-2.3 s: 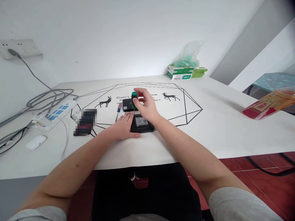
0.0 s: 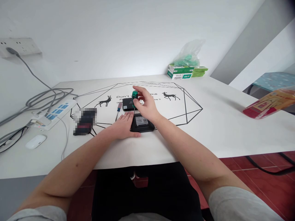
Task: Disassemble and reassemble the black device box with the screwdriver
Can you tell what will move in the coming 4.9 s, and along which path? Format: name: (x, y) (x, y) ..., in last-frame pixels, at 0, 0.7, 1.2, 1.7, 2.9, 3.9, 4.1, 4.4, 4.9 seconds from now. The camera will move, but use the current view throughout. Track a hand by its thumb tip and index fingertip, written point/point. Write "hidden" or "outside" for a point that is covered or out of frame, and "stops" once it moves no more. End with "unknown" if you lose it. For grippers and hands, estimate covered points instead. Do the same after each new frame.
green and black screwdriver: (135, 98) (135, 97) (135, 97) (135, 99) (135, 98) (135, 97) (136, 96) (140, 93) (143, 96)
left hand: (142, 135)/(134, 112) (142, 135)/(133, 112) (142, 135)/(134, 112) (142, 135)/(133, 112) (143, 135)/(134, 112) (142, 136)/(134, 113) (142, 135)/(134, 113) (136, 117)/(134, 115) (121, 113)/(122, 116)
right hand: (134, 99)/(131, 89) (133, 99)/(133, 87) (133, 99)/(133, 88) (131, 100)/(130, 92) (134, 100)/(130, 89) (133, 99)/(132, 88) (134, 97)/(133, 87) (138, 94)/(139, 84) (140, 95)/(143, 86)

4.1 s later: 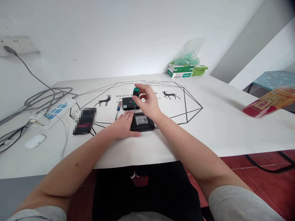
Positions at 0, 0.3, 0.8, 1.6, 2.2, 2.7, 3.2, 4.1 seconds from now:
green and black screwdriver: (136, 95) (140, 92) (143, 95) (142, 98) (143, 96) (140, 96) (136, 98) (134, 104)
black device box: (142, 122) (142, 122) (142, 122) (142, 121) (140, 117) (138, 114) (138, 116) (139, 120)
left hand: (142, 135)/(134, 112) (136, 116)/(134, 114) (121, 112)/(122, 116) (139, 132)/(138, 113) (138, 126)/(135, 110) (138, 122)/(134, 107) unknown
right hand: (134, 97)/(133, 86) (138, 93)/(139, 82) (140, 94)/(143, 85) (139, 98)/(140, 89) (140, 96)/(142, 88) (137, 97)/(138, 88) (133, 100)/(132, 91) (134, 105)/(129, 97)

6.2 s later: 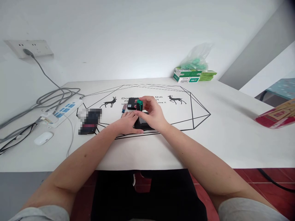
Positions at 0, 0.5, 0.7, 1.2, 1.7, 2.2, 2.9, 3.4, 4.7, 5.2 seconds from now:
right hand: (135, 112)/(139, 100) (145, 105)/(136, 100) (144, 105)/(135, 100) (142, 105)/(142, 95) (144, 105)/(138, 98) (139, 108)/(140, 93) (142, 107)/(143, 95) (139, 108)/(138, 97) stops

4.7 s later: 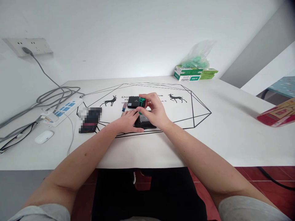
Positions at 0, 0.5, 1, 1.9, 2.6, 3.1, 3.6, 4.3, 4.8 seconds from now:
right hand: (138, 108)/(137, 96) (139, 108)/(137, 97) (140, 106)/(142, 92) (138, 108)/(138, 98) (140, 107)/(137, 97) (138, 109)/(137, 97) (138, 109)/(137, 96) (139, 108)/(139, 92) (141, 104)/(145, 90)

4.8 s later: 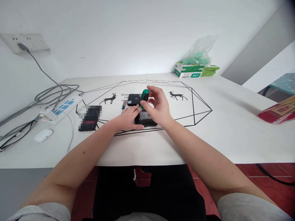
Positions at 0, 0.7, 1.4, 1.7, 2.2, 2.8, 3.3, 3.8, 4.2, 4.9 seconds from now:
green and black screwdriver: (144, 98) (153, 92) (166, 101) (169, 104) stops
small red and blue screwdriver: (124, 106) (124, 106) (124, 105) (117, 97) (120, 98) (123, 99) (120, 104) (117, 104) (117, 105) (117, 107)
left hand: (144, 127)/(143, 112) (135, 113)/(134, 116) (125, 106)/(122, 107) (119, 95)/(117, 99) (123, 98)/(117, 93) (129, 99)/(119, 89) (126, 104)/(116, 96) (120, 104)/(115, 94) (124, 106)/(120, 98) (139, 127)/(139, 106)
right hand: (141, 101)/(145, 87) (148, 95)/(155, 83) (162, 104)/(163, 99) (147, 118)/(143, 105) (141, 129)/(134, 110) (141, 129)/(134, 110) (142, 129)/(133, 111) (138, 128)/(133, 109) (137, 125)/(131, 112) (138, 121)/(135, 108)

